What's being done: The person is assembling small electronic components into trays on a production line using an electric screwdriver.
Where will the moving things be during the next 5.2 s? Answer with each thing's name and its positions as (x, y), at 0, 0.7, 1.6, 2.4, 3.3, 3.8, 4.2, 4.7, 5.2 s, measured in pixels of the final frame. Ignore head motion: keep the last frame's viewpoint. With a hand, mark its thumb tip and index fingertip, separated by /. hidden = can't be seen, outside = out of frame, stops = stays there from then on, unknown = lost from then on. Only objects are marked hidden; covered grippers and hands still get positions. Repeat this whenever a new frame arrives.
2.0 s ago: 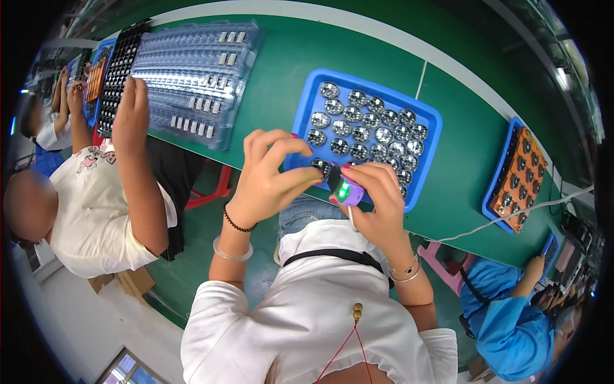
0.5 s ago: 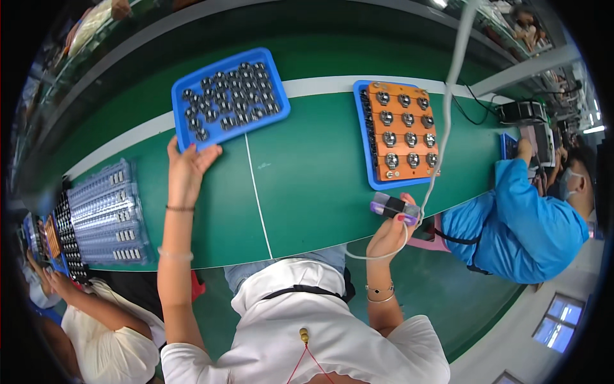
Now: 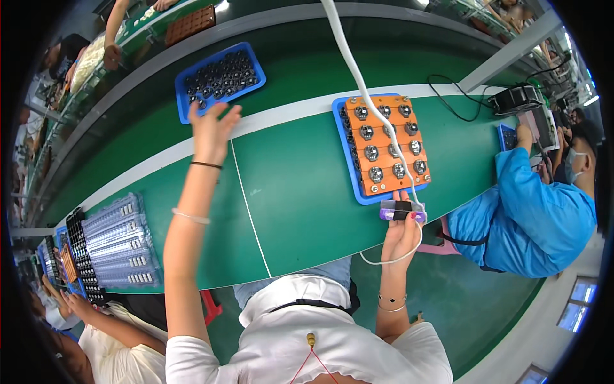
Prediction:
blue tray of round components: (220, 81) (198, 91) stops
purple wired tester: (402, 210) (406, 202) (366, 227) (319, 206) (312, 196) (292, 216) (296, 207) (286, 213) (283, 223)
orange fixture board: (388, 143) (385, 143) (299, 176) (241, 230) stops
small round circuit module: (420, 167) (420, 167) (420, 167) (268, 195) (258, 196) stops
small round circuit module: (415, 147) (415, 147) (415, 147) hidden hidden hidden (251, 205) (235, 202) (235, 202)
small round circuit module: (411, 129) (411, 129) (411, 129) (411, 129) (411, 129) (411, 129) (331, 163) (237, 208) (260, 223)
left hand: (221, 106)/(196, 104) (368, 93)/(360, 102) (248, 159)/(251, 157) (264, 208)/(260, 187) (265, 203)/(257, 172) (269, 226)/(262, 189) (258, 215)/(243, 173) (235, 222)/(218, 181) (257, 239)/(243, 193)
right hand: (413, 212)/(412, 198) (417, 205)/(410, 193) (377, 231)/(365, 196) (321, 212)/(320, 192) (309, 206)/(319, 181) (283, 231)/(286, 201) (291, 219)/(302, 193) (280, 227)/(288, 199) (274, 242)/(282, 211)

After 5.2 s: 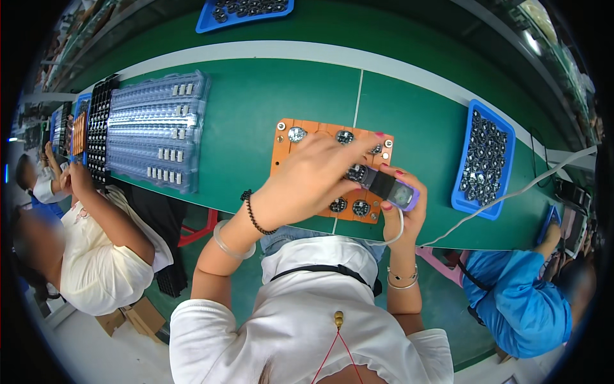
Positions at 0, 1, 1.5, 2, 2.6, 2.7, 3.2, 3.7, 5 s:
purple wired tester: (391, 189) (379, 195) (393, 188) (360, 201) (378, 192) (380, 192) (368, 202) (391, 193) (401, 194)
small round circuit module: (356, 174) (320, 139) stops
small round circuit module: (296, 134) (345, 180) (297, 136) stops
small round circuit module: (291, 166) (291, 166) (291, 166) (310, 180) (288, 165) (287, 170) stops
small round circuit module: (318, 170) (318, 170) (318, 170) (318, 170) (318, 170) (318, 170) (338, 188) hidden (316, 169)
left hand: (351, 190)/(377, 139) (340, 193)/(356, 144) (292, 146)/(276, 101) (306, 193)/(305, 157) (295, 176)/(294, 134) (298, 175)/(298, 136) (336, 205)/(347, 175) (331, 185)/(346, 147) (367, 192)/(386, 156)
right hand: (373, 204)/(394, 176) (363, 206)/(383, 178) (388, 206)/(402, 176) (342, 214)/(361, 187) (368, 208)/(384, 180) (373, 206)/(390, 178) (348, 215)/(366, 189) (384, 207)/(400, 180) (390, 203)/(403, 172)

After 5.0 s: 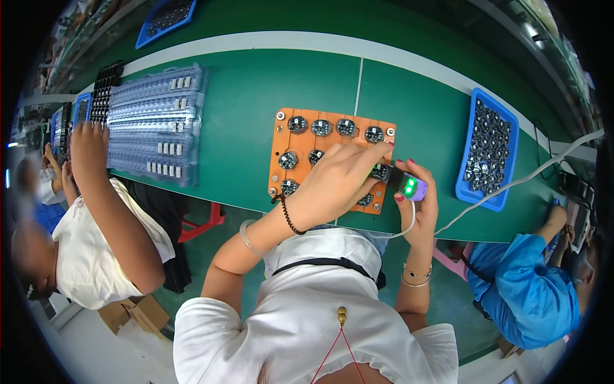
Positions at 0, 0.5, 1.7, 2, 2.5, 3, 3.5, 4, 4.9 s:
purple wired tester: (405, 183) (425, 188) (432, 201) (413, 206) (389, 216) (407, 207) (391, 208) (367, 211) (392, 195)
small round circuit module: (380, 172) (372, 168) (368, 166) stops
small round circuit module: hidden hidden hidden (341, 194) (356, 203) (339, 195) stops
small round circuit module: hidden hidden hidden hidden hidden hidden (316, 191) (335, 201) (313, 189)
left hand: (370, 182)/(389, 144) (369, 181)/(386, 145) (359, 208)/(372, 182) (335, 204)/(343, 180) (350, 218)/(361, 187) (333, 210)/(338, 185) (311, 203)/(315, 180) (330, 214)/(333, 175) (305, 202)/(306, 173)
right hand: (393, 193)/(406, 161) (423, 200)/(432, 175) (434, 215)/(440, 188) (406, 219)/(420, 193) (373, 230)/(390, 198) (403, 224)/(415, 192) (376, 222)/(392, 195) (349, 224)/(362, 196) (386, 209)/(396, 179)

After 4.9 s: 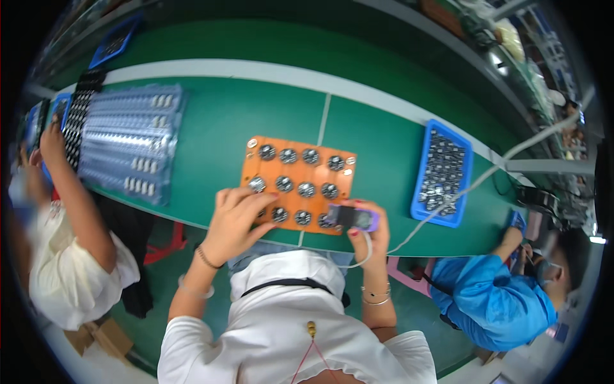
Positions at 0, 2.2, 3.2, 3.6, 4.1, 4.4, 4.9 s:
purple wired tester: (353, 218) (372, 208) (435, 233) (430, 231) (424, 234) (405, 226) (356, 210)
orange fixture board: (296, 185) (298, 178) (340, 42) (317, 36) stops
blue tray of round components: (442, 174) (442, 174) (442, 174) (443, 177) (423, 180) (365, 179) (289, 187)
left hand: (272, 226)/(274, 199) (295, 219)/(268, 180) (358, 76)/(366, 44) (434, 135)/(442, 120) (404, 130)/(410, 122) (305, 169)/(310, 147) (225, 201)/(219, 173)
right hand: (349, 230)/(356, 204) (370, 215)/(378, 198) (447, 237)/(442, 227) (441, 233)/(439, 223) (433, 233)/(430, 224) (417, 221)/(415, 207) (360, 207)/(355, 189)

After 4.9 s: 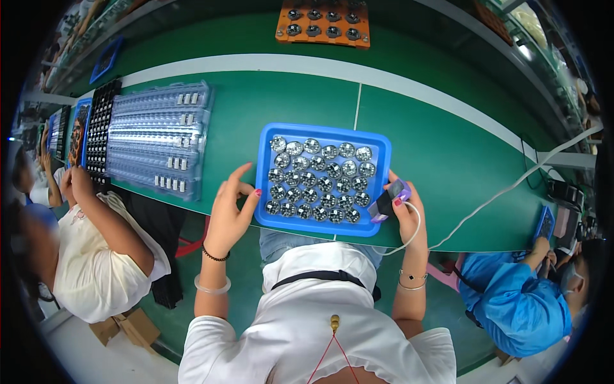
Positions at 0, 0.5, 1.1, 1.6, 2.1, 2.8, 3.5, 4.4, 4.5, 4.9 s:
purple wired tester: (389, 201) (395, 154) (398, 158) (411, 174) (408, 184) (403, 185) (400, 189) (406, 185) (414, 181) (418, 189)
small round circuit module: (366, 170) (366, 170) (366, 170) (366, 170) (366, 170) (382, 175) (382, 174) (384, 173) (382, 172) (370, 165)
left hand: (256, 194)/(249, 166) (354, 169)/(352, 160) (369, 167)/(371, 160) (366, 165)/(370, 156) (362, 162)/(366, 158) (372, 189)/(377, 180) (373, 185)/(376, 180) (374, 185)/(376, 180) (373, 180)/(374, 176) (365, 174)/(366, 171)
right hand: (393, 198)/(388, 179) (391, 167)/(396, 136) (389, 173)/(400, 142) (411, 184)/(427, 157) (403, 196)/(419, 170) (392, 197)/(409, 173) (388, 198)/(408, 177) (396, 195)/(417, 172) (408, 192)/(429, 171) (415, 198)/(437, 176)

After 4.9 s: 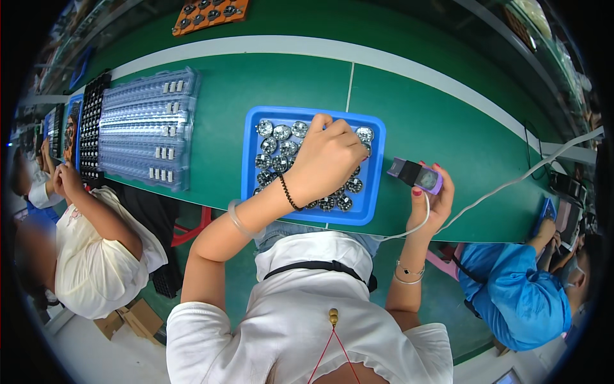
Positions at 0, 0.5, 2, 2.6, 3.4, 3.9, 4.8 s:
purple wired tester: (415, 176) (403, 182) (386, 206) (399, 198) (368, 224) (370, 225) (379, 221)
left hand: (360, 159)/(360, 156) (354, 183)/(351, 173) (349, 196)/(353, 191) (355, 198)/(354, 194) (339, 217)/(338, 213) (342, 223)/(343, 216) (347, 220)/(351, 209)
right hand: (412, 186)/(436, 163) (397, 193)/(420, 167) (373, 218)/(392, 192) (392, 211)/(416, 184) (352, 234)/(373, 214) (357, 234)/(375, 217) (364, 232)/(389, 211)

